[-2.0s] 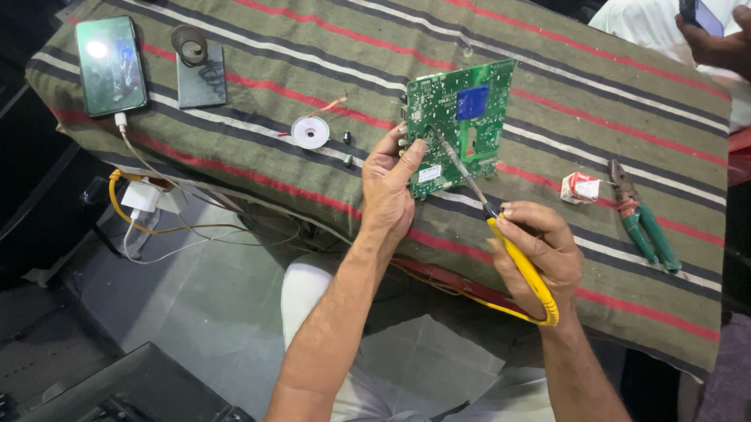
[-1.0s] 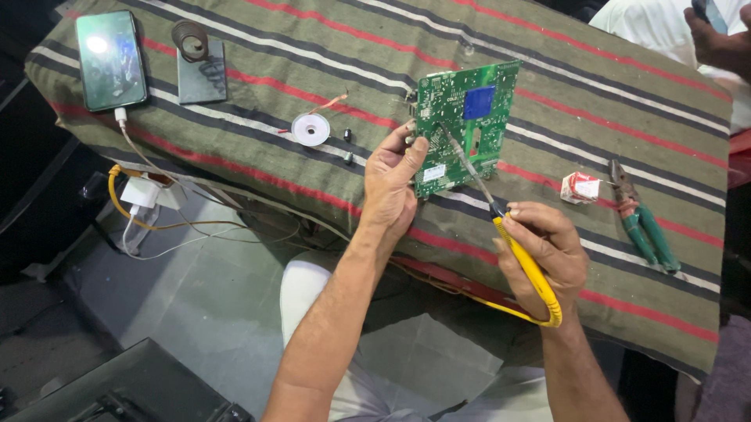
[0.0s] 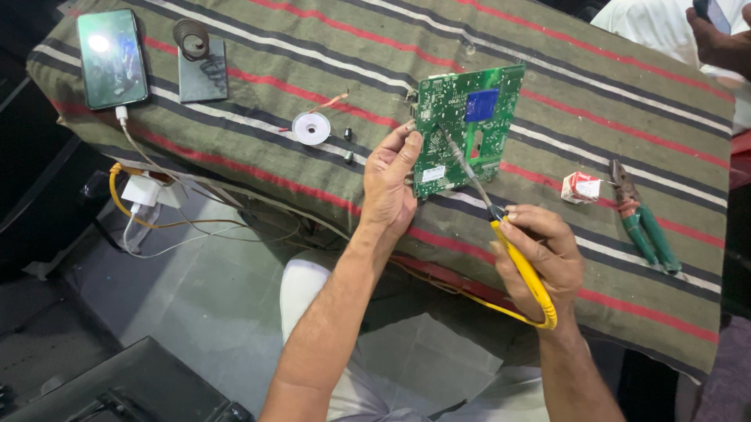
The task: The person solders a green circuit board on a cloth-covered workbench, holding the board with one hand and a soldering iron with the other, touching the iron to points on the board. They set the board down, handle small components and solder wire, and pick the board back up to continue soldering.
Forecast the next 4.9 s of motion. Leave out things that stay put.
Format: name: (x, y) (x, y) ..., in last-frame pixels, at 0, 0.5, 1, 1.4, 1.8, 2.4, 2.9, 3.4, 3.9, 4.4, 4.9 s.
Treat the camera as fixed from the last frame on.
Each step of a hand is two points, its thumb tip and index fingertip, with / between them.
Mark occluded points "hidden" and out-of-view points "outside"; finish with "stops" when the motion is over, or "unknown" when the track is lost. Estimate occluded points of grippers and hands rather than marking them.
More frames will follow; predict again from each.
green circuit board: (467, 128) (467, 129) (468, 130) (468, 131) (468, 130) (471, 131) (471, 130) (472, 132) (470, 126) (468, 93) (475, 99)
yellow soldering iron: (498, 230) (495, 230) (493, 230) (494, 230) (496, 230) (499, 229) (498, 230) (498, 230) (501, 214) (518, 169) (525, 174)
left hand: (416, 136)/(424, 119) (417, 136)/(427, 119) (417, 137)/(424, 122) (417, 137)/(423, 122) (416, 135)/(424, 121) (416, 136)/(426, 119) (417, 136)/(425, 120) (417, 136)/(427, 120) (418, 123)/(428, 113) (423, 95)/(435, 83) (428, 100)/(440, 89)
right hand: (497, 243)/(501, 229) (493, 245)/(500, 230) (492, 245)/(498, 231) (492, 245)/(498, 231) (494, 244)/(500, 230) (496, 243)/(504, 227) (494, 245)/(502, 230) (493, 244)/(500, 229) (501, 229)/(507, 210) (520, 187)/(524, 164) (525, 188)/(531, 167)

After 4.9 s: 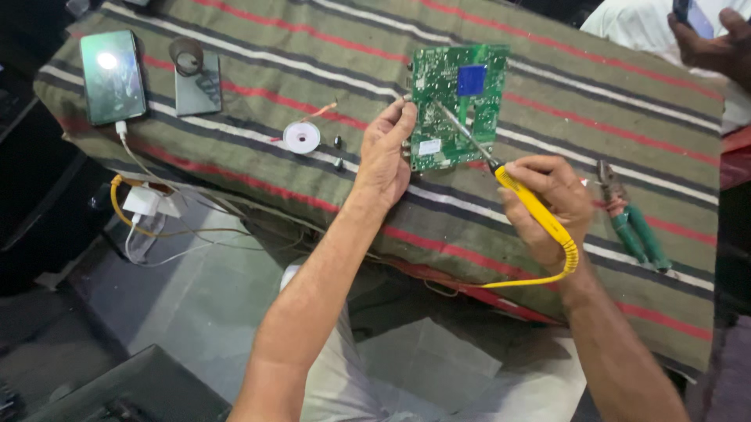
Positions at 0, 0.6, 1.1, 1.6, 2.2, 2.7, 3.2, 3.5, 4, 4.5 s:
green circuit board: (456, 105) (455, 107) (457, 107) (458, 107) (450, 105) (497, 157) (482, 158) (481, 157) (482, 153) (413, 96)
yellow soldering iron: (505, 176) (516, 173) (503, 174) (504, 173) (592, 144) (587, 149) (574, 149) (571, 148) (574, 146) (510, 201)
left hand: (411, 107)/(423, 97) (409, 107)/(419, 96) (410, 107)/(420, 98) (410, 107)/(421, 97) (438, 144)/(433, 116) (496, 218)/(501, 182) (501, 221)/(502, 183) (498, 221)/(503, 183) (495, 211)/(497, 173) (384, 123)/(381, 106)
right hand: (505, 190)/(510, 170) (519, 186)/(525, 167) (506, 188)/(510, 169) (506, 188)/(511, 168) (605, 174)/(607, 137) (576, 177)/(591, 147) (562, 166)/(580, 141) (560, 166)/(577, 140) (566, 165)/(578, 141) (517, 223)/(526, 188)

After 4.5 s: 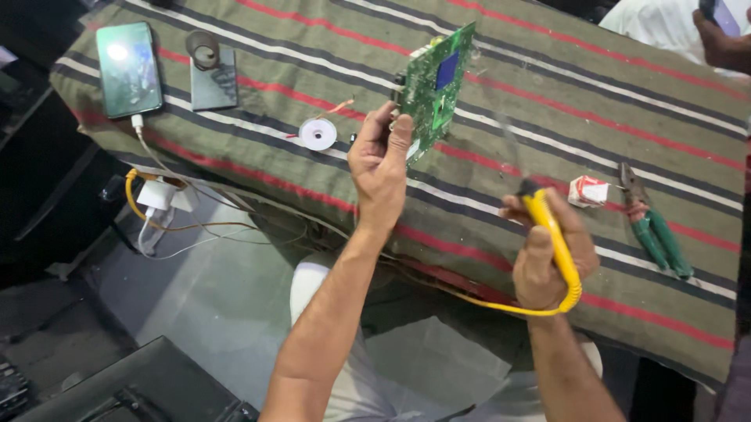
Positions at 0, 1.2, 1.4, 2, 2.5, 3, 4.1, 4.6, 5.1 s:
green circuit board: (435, 94) (423, 104) (424, 104) (426, 105) (429, 106) (464, 118) (473, 146) stops
yellow soldering iron: (534, 204) (464, 203) (462, 204) (454, 209) (455, 210) (583, 146) (571, 136) (572, 132) (570, 130)
left hand: (405, 121)/(402, 104) (379, 118)/(386, 104) (379, 120)/(385, 104) (380, 120)/(386, 103) (381, 120)/(389, 103) (467, 170)/(454, 132) (504, 212)/(504, 176) (498, 214)/(505, 176) (497, 227)/(494, 203)
right hand: (541, 228)/(551, 191) (464, 221)/(472, 198) (462, 221)/(469, 200) (454, 225)/(458, 210) (455, 229)/(458, 213) (605, 178)/(594, 141) (548, 152)/(568, 130) stops

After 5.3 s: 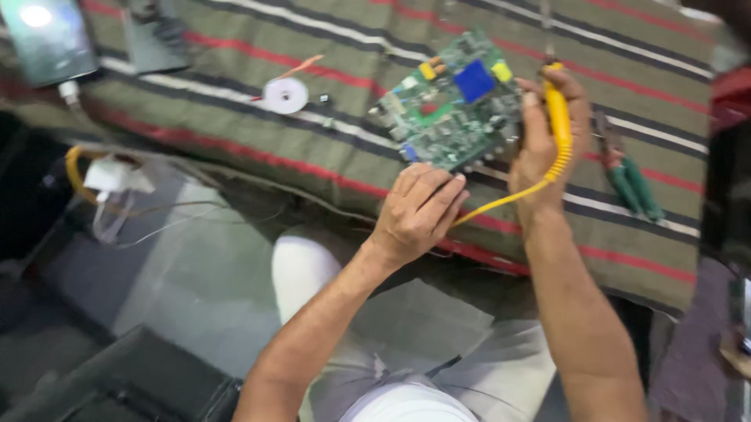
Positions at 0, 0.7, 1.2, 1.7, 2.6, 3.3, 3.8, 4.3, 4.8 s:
green circuit board: (453, 107) (451, 113) (450, 124) stops
yellow soldering iron: (553, 77) (551, 83) (542, 83) (534, 164) (526, 165) (525, 166) (527, 165) (526, 165) (532, 165)
small green capacitor: (327, 122) (327, 124) (371, 112) (414, 103) (416, 108) (415, 108) (416, 108) (418, 108) (411, 110)
left hand: (462, 196)/(462, 179) (335, 133)/(320, 114) (364, 124)/(359, 106) (409, 117)/(407, 98) (416, 121)/(412, 102) (417, 122)/(413, 103) (414, 122)/(413, 102) (415, 122)/(415, 101) (409, 121)/(406, 104)
right hand: (532, 101)/(554, 77) (530, 98)/(547, 76) (526, 96)/(535, 75) (597, 158)/(546, 158) (578, 156)/(536, 162) (578, 156)/(533, 163) (577, 156)/(535, 162) (579, 155)/(534, 162) (578, 157)/(540, 161)

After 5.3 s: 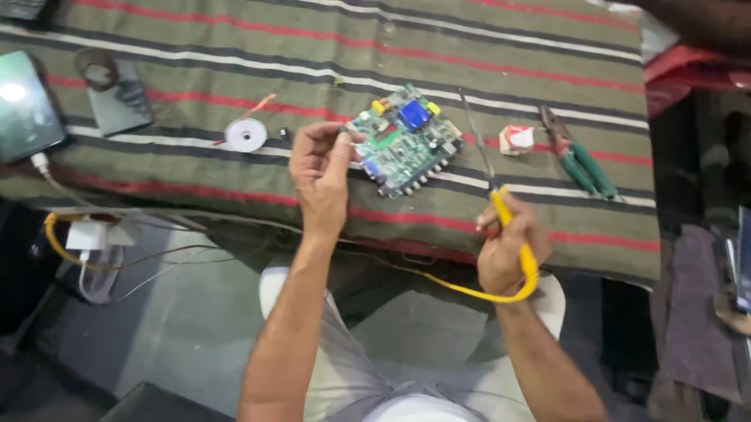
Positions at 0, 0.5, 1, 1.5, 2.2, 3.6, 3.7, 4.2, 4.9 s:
yellow soldering iron: (499, 199) (492, 248) (464, 156) (416, 124) (411, 135) (381, 125) (377, 114) (328, 114) (328, 114)
small green capacitor: (350, 134) (352, 130) (368, 140) (373, 145) (380, 151) (388, 164) (386, 164) hidden hidden
left hand: (344, 137)/(341, 129) (346, 137)/(342, 126) (363, 146)/(369, 131) (364, 149)/(369, 140) (373, 153)/(379, 149) (383, 166)/(391, 156) (382, 166)/(389, 157) (357, 142)/(362, 142) (354, 142)/(357, 141)
right hand: (524, 218)/(503, 200) (483, 263)/(487, 251) (448, 183)/(453, 165) (393, 150)/(397, 139) (389, 161)/(389, 150) (397, 170)/(406, 123) (396, 171)/(406, 121) (585, 214)/(623, 183) unknown

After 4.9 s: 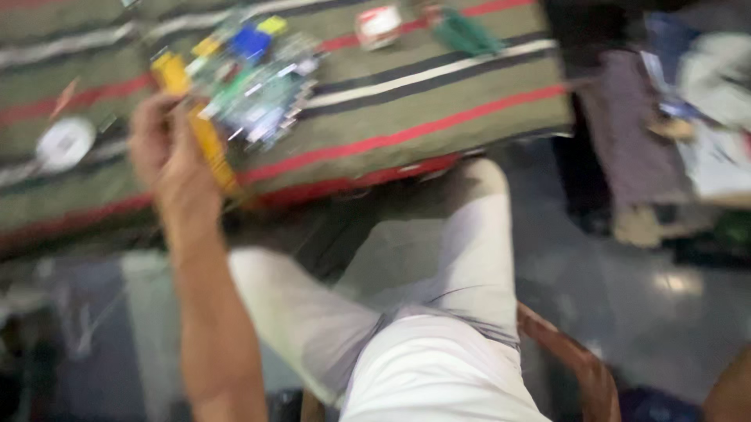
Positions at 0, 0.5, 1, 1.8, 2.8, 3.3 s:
yellow soldering iron: (171, 73) (171, 73) (171, 73) (211, 63) outside (33, 73)
small green capacitor: hidden (161, 116) (175, 126) (164, 120) hidden hidden
left hand: (181, 104)/(184, 101) (164, 118)/(161, 111) (178, 128)/(171, 116) (159, 128)/(165, 112) (148, 136)/(123, 126) (118, 130)/(93, 104)

